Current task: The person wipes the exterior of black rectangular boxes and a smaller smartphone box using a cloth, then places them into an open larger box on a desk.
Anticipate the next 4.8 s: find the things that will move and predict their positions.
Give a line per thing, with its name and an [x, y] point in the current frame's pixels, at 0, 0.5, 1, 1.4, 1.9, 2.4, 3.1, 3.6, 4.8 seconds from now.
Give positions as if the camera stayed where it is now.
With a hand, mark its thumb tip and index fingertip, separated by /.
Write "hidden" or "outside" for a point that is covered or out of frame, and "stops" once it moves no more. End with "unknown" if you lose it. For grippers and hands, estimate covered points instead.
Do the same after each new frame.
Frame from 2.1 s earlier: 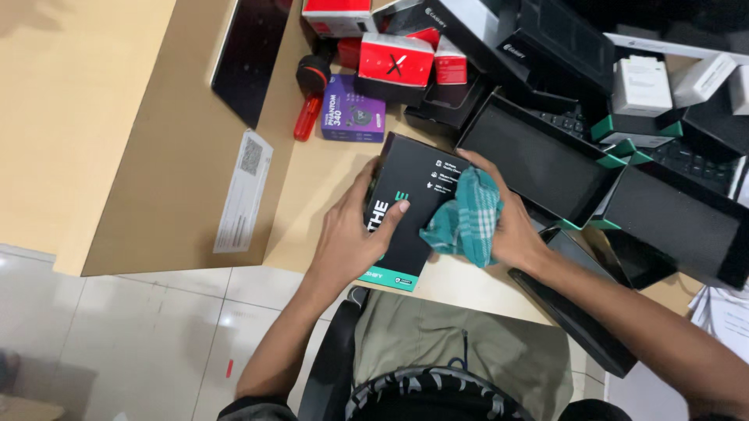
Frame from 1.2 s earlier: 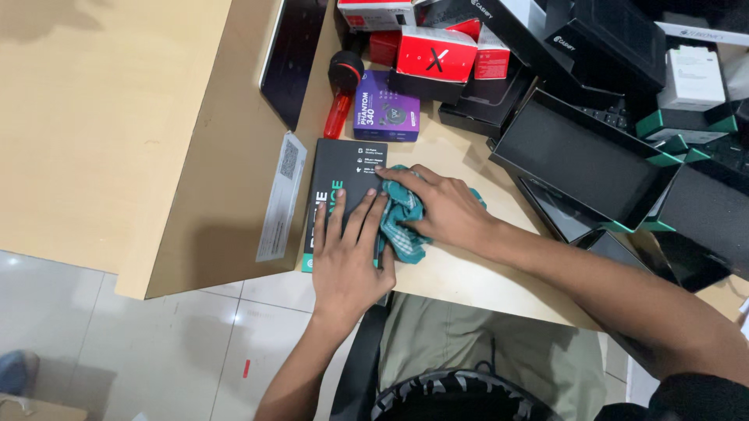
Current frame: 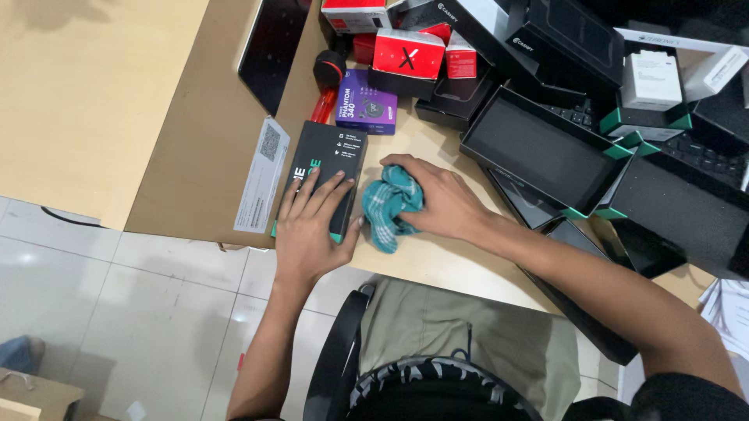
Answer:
teal checked cloth: [391, 206] [567, 189] [608, 160] [543, 180] [561, 166] [501, 131] [502, 161] [483, 213] [494, 188]
black and teal box lid: [545, 150] [545, 150] [555, 137] [557, 141] [510, 108] [470, 160] [473, 156] [484, 153] [470, 167]
left hand: [356, 220]/[350, 180] [413, 200]/[413, 174] [510, 178]/[513, 171] [518, 153]/[516, 105] [453, 127]/[448, 90] [454, 112]/[494, 120] [447, 116]/[491, 125] [448, 125]/[497, 130] [446, 137]/[477, 149]
right hand: [404, 216]/[386, 159] [549, 203]/[564, 160] [596, 162]/[632, 127] [557, 185]/[570, 138] [546, 164]/[580, 128] [513, 136]/[535, 89] [497, 167]/[507, 139] [479, 225]/[478, 206] [484, 200]/[490, 174]

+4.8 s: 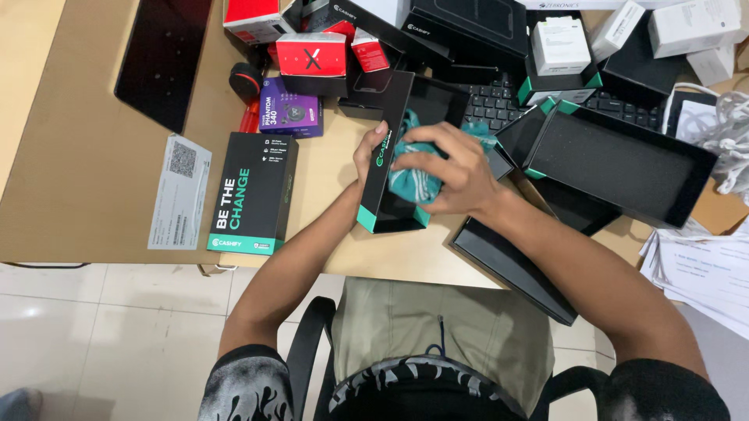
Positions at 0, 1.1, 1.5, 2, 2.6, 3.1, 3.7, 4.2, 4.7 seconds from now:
teal checked cloth: [415, 170] [433, 140] [416, 154] [411, 194] [446, 141] [414, 198] [429, 159] [448, 124] [450, 121]
black and teal box lid: [404, 152] [407, 157] [404, 145] [402, 142] [417, 173] [394, 135] [412, 159] [411, 162] [407, 144]
left hand: [380, 124]/[415, 132] [387, 131]/[424, 132] [366, 115]/[417, 117] [367, 120]/[424, 112] [394, 141]/[434, 145] [356, 110]/[427, 102] [381, 130]/[421, 131] [384, 132]/[426, 136] [362, 116]/[415, 115]
right hand: [411, 183]/[405, 157] [420, 141]/[429, 122] [421, 180]/[414, 154] [405, 212]/[396, 180] [425, 144]/[432, 133] [420, 231]/[400, 213] [417, 166]/[421, 146] [432, 127]/[446, 109] [428, 147]/[438, 128]

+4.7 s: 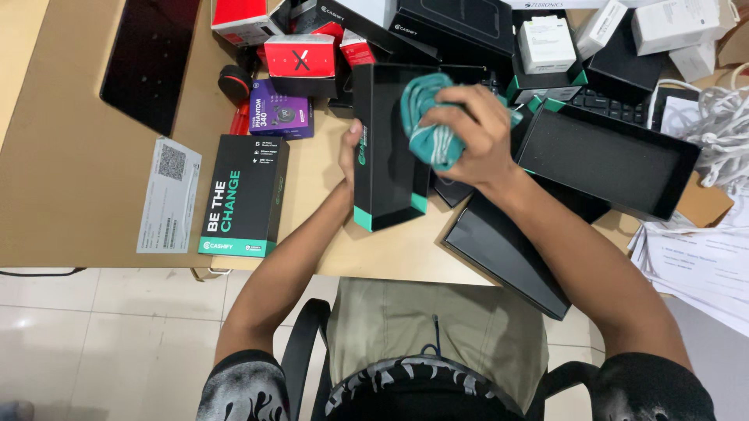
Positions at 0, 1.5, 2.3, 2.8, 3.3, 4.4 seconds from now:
teal checked cloth: [432, 122] [406, 169] [396, 205] [434, 119] [398, 180] [414, 121]
black and teal box lid: [393, 146] [371, 134] [383, 134] [393, 153] [403, 152] [413, 166]
left hand: [348, 121]/[400, 118] [325, 118]/[391, 104] [343, 112]/[388, 120] [371, 133]/[395, 87] [383, 121]/[401, 99] [397, 132]/[408, 115]
right hand: [412, 149]/[420, 129] [409, 203]/[401, 183] [392, 230]/[389, 236] [422, 137]/[441, 113] [399, 195]/[395, 178] [408, 143]/[417, 95]

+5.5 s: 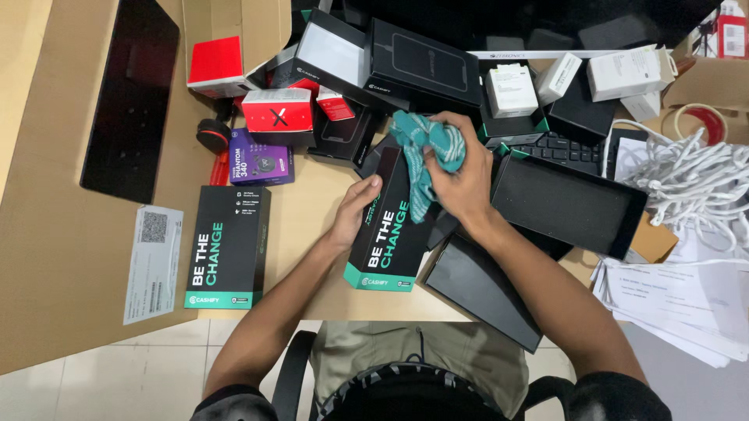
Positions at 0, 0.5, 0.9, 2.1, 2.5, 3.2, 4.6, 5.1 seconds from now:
teal checked cloth: [425, 152] [415, 158] [403, 189] [363, 238] [368, 218] [371, 217] [368, 227] [395, 185]
black and teal box lid: [392, 222] [389, 218] [390, 237] [393, 190] [376, 165] [372, 156] [399, 163] [390, 164]
left hand: [377, 179]/[396, 187] [373, 178]/[397, 184] [372, 186]/[394, 191] [349, 164]/[375, 173] [335, 159]/[360, 158] [327, 149]/[359, 151] [351, 165]/[379, 173] [346, 160]/[376, 160]
right hand: [425, 151]/[436, 120] [410, 166]/[420, 134] [398, 192]/[411, 157] [369, 279]/[348, 248] [369, 257]/[349, 237] [367, 249]/[351, 247] [366, 266]/[343, 256] [382, 194]/[389, 149]

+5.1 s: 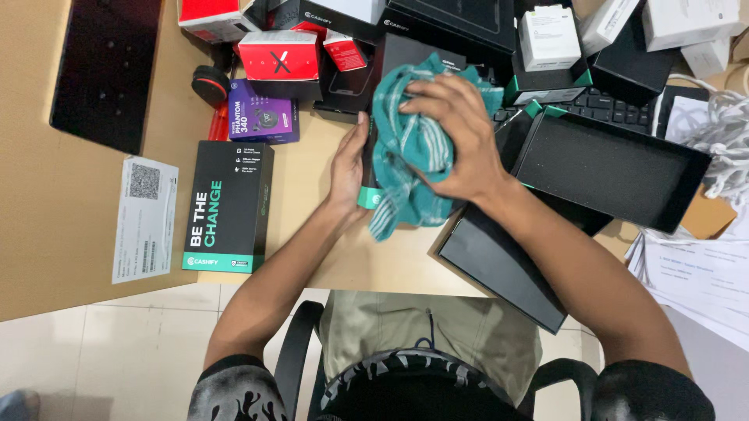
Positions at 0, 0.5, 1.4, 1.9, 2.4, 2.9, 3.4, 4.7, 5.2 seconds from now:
teal checked cloth: [414, 144] [409, 169] [445, 132] [434, 153] [451, 141] [449, 156] [416, 186] [426, 125] [401, 189]
black and teal box lid: [410, 123] [384, 105] [408, 169] [410, 176] [415, 174] [393, 107] [390, 145] [412, 167] [393, 149]
left hand: [361, 117]/[394, 118] [333, 101]/[371, 100] [396, 129]/[421, 140] [400, 150]/[420, 150] [404, 142]/[429, 162] [339, 106]/[387, 103] [360, 132]/[402, 138] [356, 120]/[400, 115] [332, 110]/[378, 98]
right hand: [400, 153]/[410, 101] [400, 212]/[387, 171] [432, 100]/[453, 64] [410, 158]/[411, 114] [438, 113]/[447, 79] [445, 91]/[443, 77] [417, 152]/[411, 114] [408, 150]/[414, 116] [406, 221]/[388, 199]

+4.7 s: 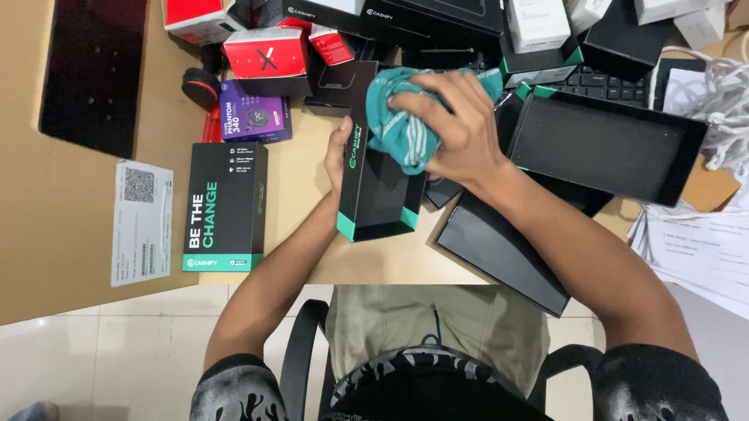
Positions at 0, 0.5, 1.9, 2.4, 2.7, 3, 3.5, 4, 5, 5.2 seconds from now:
teal checked cloth: [405, 118] [386, 183] [440, 77] [445, 71] [425, 89] [436, 84] [432, 91] [437, 96] [403, 121] [377, 167]
black and teal box lid: [384, 158] [362, 139] [342, 203] stops
black box with phone outline: [442, 187] [442, 187] [442, 187] [442, 187] [426, 146] [423, 148] [425, 158] [382, 145] [390, 189] [386, 163]
left hand: [340, 118]/[384, 111] [315, 110]/[361, 95] [311, 150]/[311, 124] [386, 144]/[374, 106] [406, 192]/[389, 116] [403, 190]/[385, 105] [424, 191]/[387, 98] [366, 126]/[365, 88] [363, 136]/[386, 135] [357, 130]/[375, 124]
right hand: [390, 144]/[392, 109] [394, 216]/[372, 194] [433, 84]/[450, 48] [442, 71]/[458, 42] [427, 91]/[440, 54] [434, 81]/[440, 61] [432, 83]/[420, 76] [440, 96]/[430, 88] [389, 153]/[406, 93] [380, 212]/[358, 166]

